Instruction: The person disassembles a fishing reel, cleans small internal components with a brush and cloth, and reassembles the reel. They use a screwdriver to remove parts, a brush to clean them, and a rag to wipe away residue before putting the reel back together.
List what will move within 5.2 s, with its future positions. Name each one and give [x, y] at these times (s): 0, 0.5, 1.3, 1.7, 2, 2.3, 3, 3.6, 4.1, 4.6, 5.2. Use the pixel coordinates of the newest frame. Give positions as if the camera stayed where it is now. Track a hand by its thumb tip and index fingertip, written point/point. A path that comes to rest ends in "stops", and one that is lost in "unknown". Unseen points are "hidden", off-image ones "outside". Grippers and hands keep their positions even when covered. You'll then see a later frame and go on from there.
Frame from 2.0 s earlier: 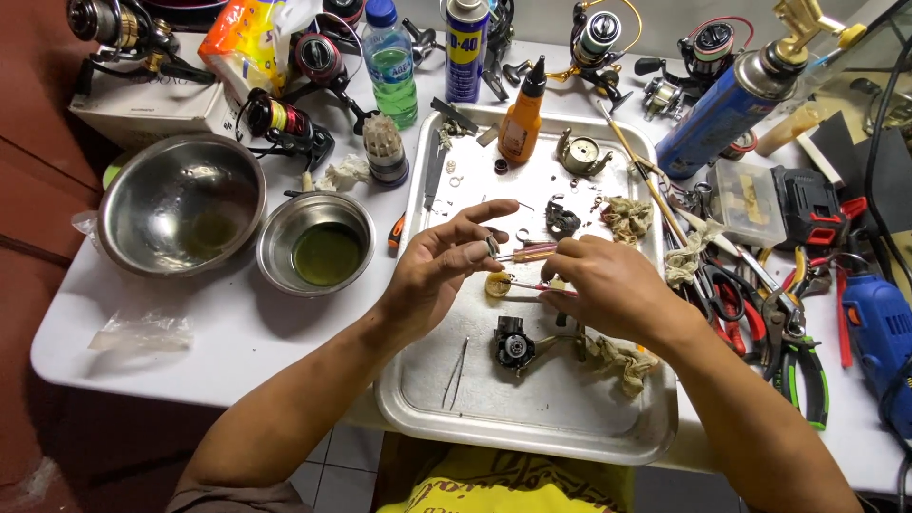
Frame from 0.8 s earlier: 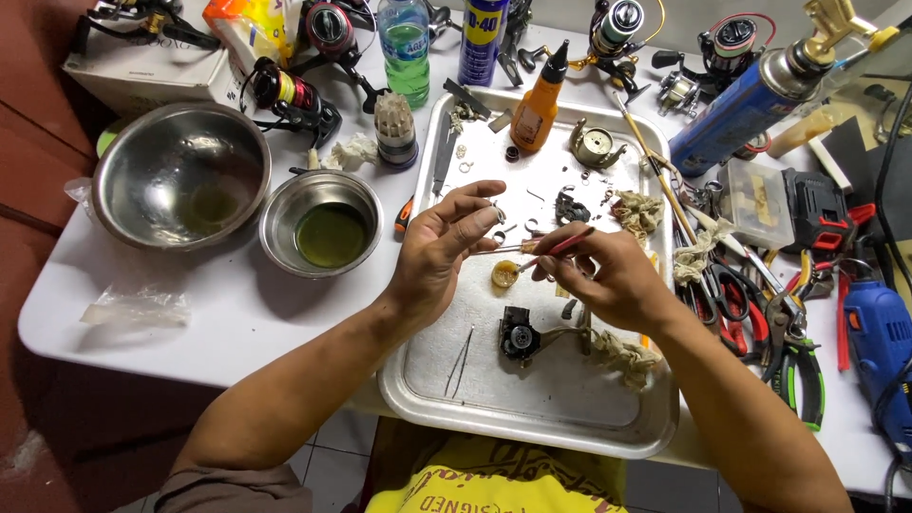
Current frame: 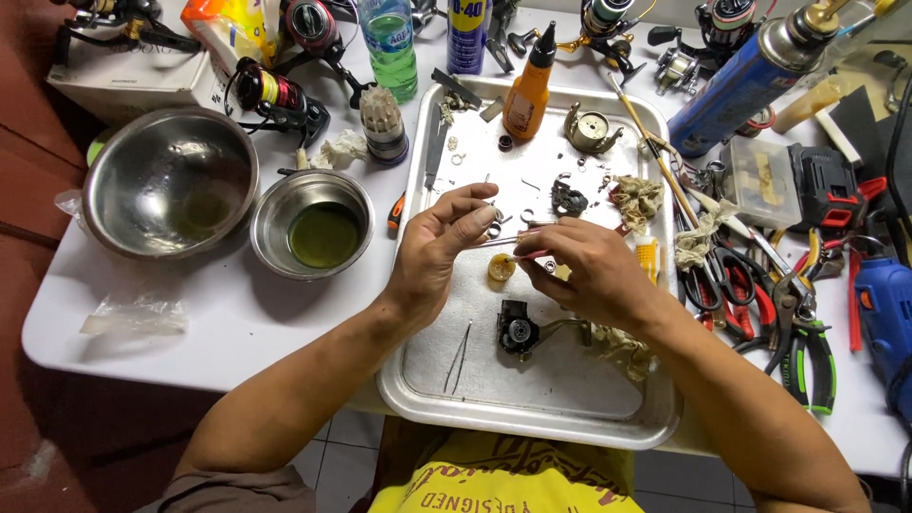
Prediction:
red-handled small brush: [533, 255] [546, 234] [635, 222] [633, 229] [634, 249] [611, 304] [641, 270] [634, 250] [653, 241] [661, 239] [660, 275]
small metal reel part: [497, 217] [500, 214] [525, 255] [523, 256] [525, 255] [520, 250] [527, 267] [537, 301] stops
left hand: [487, 209]/[493, 211] [489, 211]/[502, 209] [521, 259]/[527, 252] [518, 260]/[525, 256] [519, 260]/[525, 256] [513, 249]/[523, 245] [517, 268]/[524, 267] [532, 302]/[539, 305] [531, 300]/[540, 303] [529, 300]/[541, 298] [543, 304]/[530, 292]
right hand: [523, 262]/[514, 254] [535, 253]/[527, 243] [610, 226]/[602, 216] [605, 236]/[599, 224] [592, 249]/[589, 238] [579, 292]/[561, 289] [616, 276]/[610, 264] [613, 261]/[601, 247] [634, 243]/[627, 236] [642, 247]/[630, 236] [631, 271]/[618, 284]

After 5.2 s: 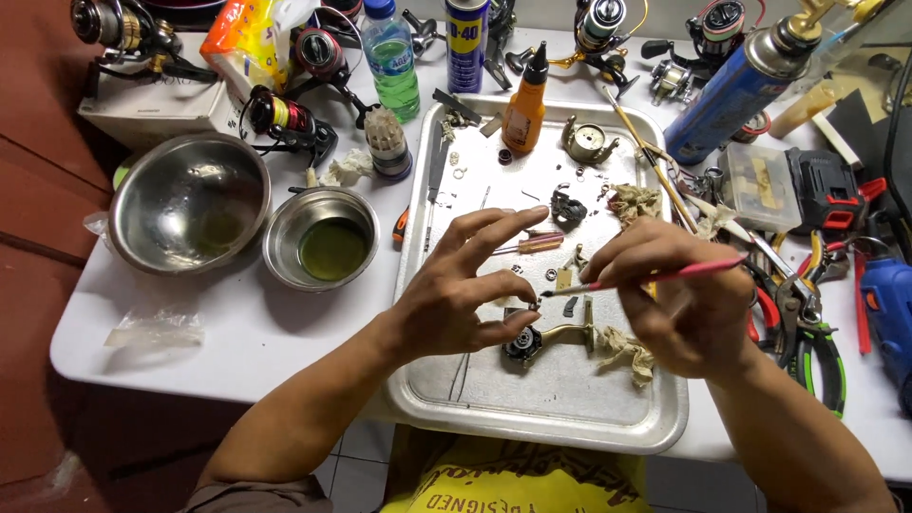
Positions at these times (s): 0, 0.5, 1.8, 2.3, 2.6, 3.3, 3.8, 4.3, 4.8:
red-handled small brush: [644, 278] [615, 297] [624, 297] [670, 279] [597, 266] [563, 284] [549, 291] [557, 293] [566, 295]
small metal reel part: [534, 305] [530, 304] [527, 298] [483, 254] [465, 241] [516, 291] [523, 332] [519, 331] [514, 330]
left hand: [539, 311]/[526, 299] [530, 307]/[518, 298] [528, 298]/[514, 295] [476, 260]/[486, 254] [456, 245]/[466, 238] [522, 300]/[514, 288] [518, 338]/[499, 323] [512, 355]/[499, 343] [509, 345]/[493, 333]
right hand: [618, 275]/[605, 288] [586, 292]/[574, 301] [571, 332]/[579, 293] [652, 280]/[636, 264] [619, 286]/[592, 264] [552, 294]/[556, 278] [546, 300]/[556, 284] [546, 301]/[552, 279] [549, 297]/[559, 276]

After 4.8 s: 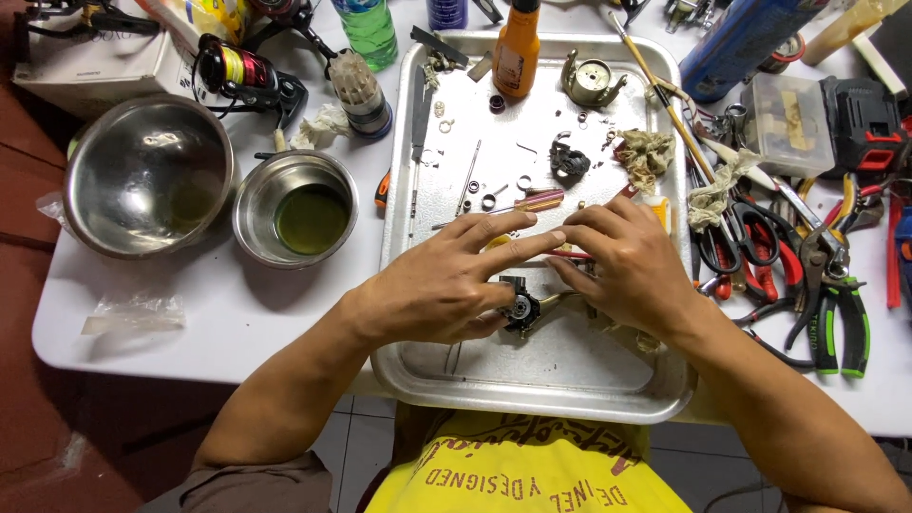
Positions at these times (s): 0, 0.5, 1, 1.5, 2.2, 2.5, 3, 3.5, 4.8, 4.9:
small metal reel part: [509, 300] [504, 299] [486, 263] [485, 259] [479, 236] [476, 231] [488, 227] [491, 209] [522, 284] [519, 300]
crumpled beige rag: [633, 335] [633, 335] [633, 335] [633, 335] [633, 335] [633, 335] [634, 328] [621, 224] [643, 320] [639, 322]
left hand: [505, 315]/[486, 303] [507, 304]/[487, 292] [489, 269]/[484, 251] [491, 262]/[477, 249] [469, 237]/[483, 235] [463, 234]/[481, 229] [474, 227]/[490, 221] [478, 209]/[495, 204] [527, 296]/[516, 281] [520, 308]/[510, 292]
right hand: [549, 260]/[559, 236] [562, 254]/[566, 224] [587, 271]/[598, 244] [593, 273]/[606, 245] [593, 286]/[598, 257] [628, 302]/[633, 286] [650, 332]/[646, 310] [638, 239]/[629, 224] [617, 298]/[633, 290] [617, 290]/[625, 270]

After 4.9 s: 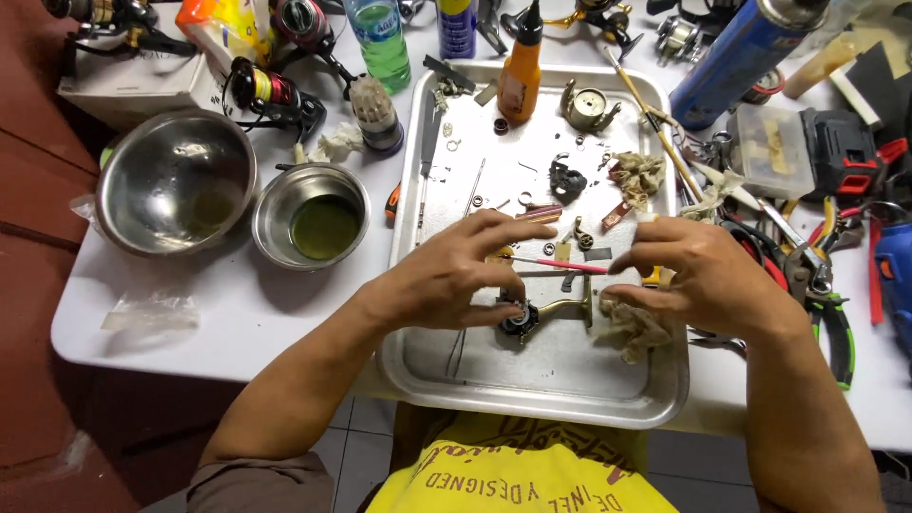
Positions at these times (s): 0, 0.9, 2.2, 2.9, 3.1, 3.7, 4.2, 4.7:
left hand: [519, 311]/[511, 296] [522, 331]/[502, 318] [516, 331]/[500, 315] [515, 317]/[502, 313] [516, 320]/[503, 313] [522, 324]/[519, 304] [511, 326]/[558, 289] [501, 326]/[522, 288]
right hand: [610, 298]/[618, 280] [569, 325]/[565, 300] [567, 321]/[566, 294] stops

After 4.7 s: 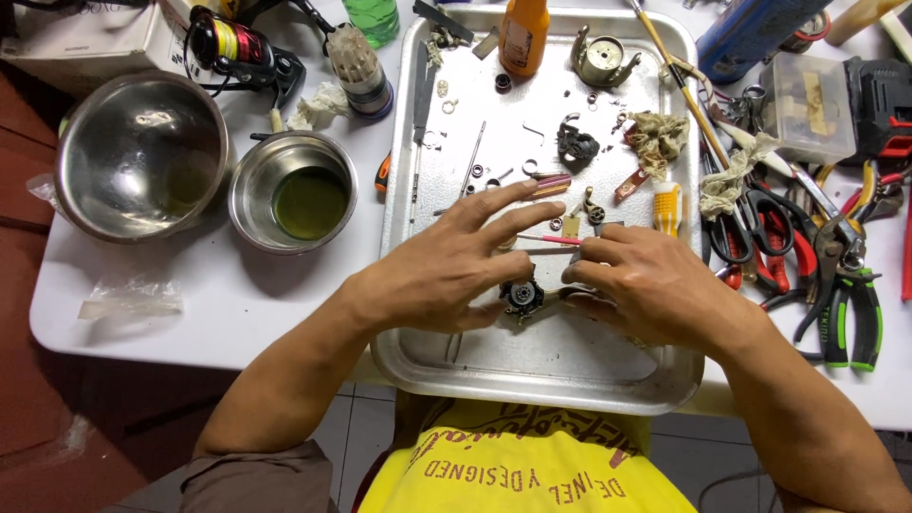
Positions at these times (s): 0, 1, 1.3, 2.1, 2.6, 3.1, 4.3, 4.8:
small metal reel part: hidden hidden hidden [606, 282] [550, 291] hidden [621, 206] [610, 208]
black reel body with gold foot: [523, 296] [594, 224] [611, 202] [613, 240] [540, 253] [514, 231] [503, 213] [499, 213]
crumpled beige rag: hidden [647, 313] [659, 306] [599, 337] [590, 326] stops
left hand: [503, 313]/[525, 273] [547, 284]/[549, 266] [634, 359]/[672, 343] [587, 378]/[602, 362] [508, 185]/[597, 208] [476, 188]/[553, 179] [458, 172]/[533, 156] [446, 176]/[523, 144]
right hand: [572, 301]/[572, 279] [644, 245]/[654, 231] [665, 227]/[679, 211] [670, 259]/[677, 248] [600, 263]/[578, 221] [521, 270]/[525, 250] [618, 217]/[629, 207] [610, 212]/[611, 201]

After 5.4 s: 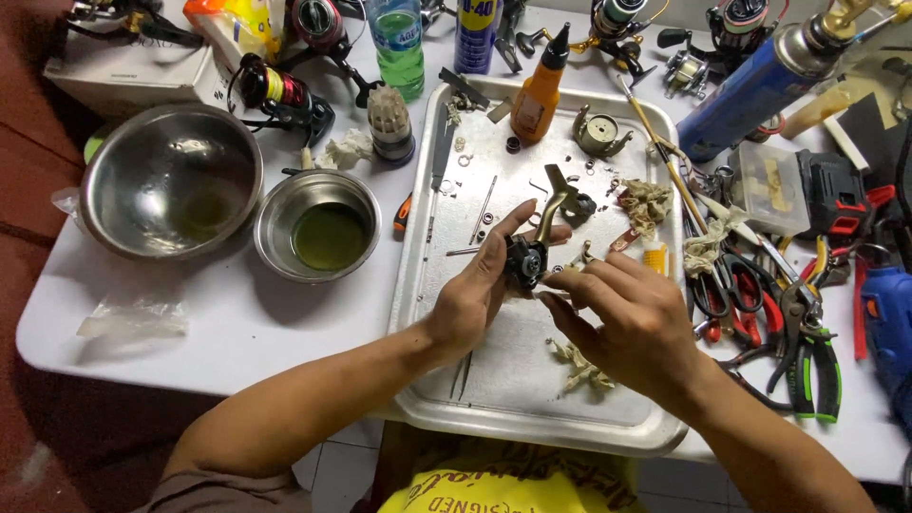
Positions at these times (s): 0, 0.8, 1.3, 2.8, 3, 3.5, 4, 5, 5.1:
small metal reel part: [539, 289] [536, 278] [544, 281] [605, 298] [560, 327] [507, 330] [520, 316] [544, 288] [545, 286]
black reel body with gold foot: [526, 262] [521, 254] [522, 258] [527, 319] [528, 322] [517, 319] [518, 317] [539, 267] [540, 265]
left hand: [492, 241]/[534, 201] [493, 247]/[514, 187] [485, 230]/[534, 194] [513, 235]/[565, 320] [507, 237]/[553, 324] [520, 234]/[540, 327] [517, 240]/[541, 323] [510, 255]/[551, 205] [509, 254]/[549, 205]
right hand: [549, 293]/[541, 285] [537, 282]/[536, 275] [557, 284]/[554, 277] [608, 294]/[608, 286] [568, 328]/[566, 320] [520, 342]/[528, 337] [522, 335]/[540, 339] [557, 290]/[553, 283] [556, 287]/[552, 280]

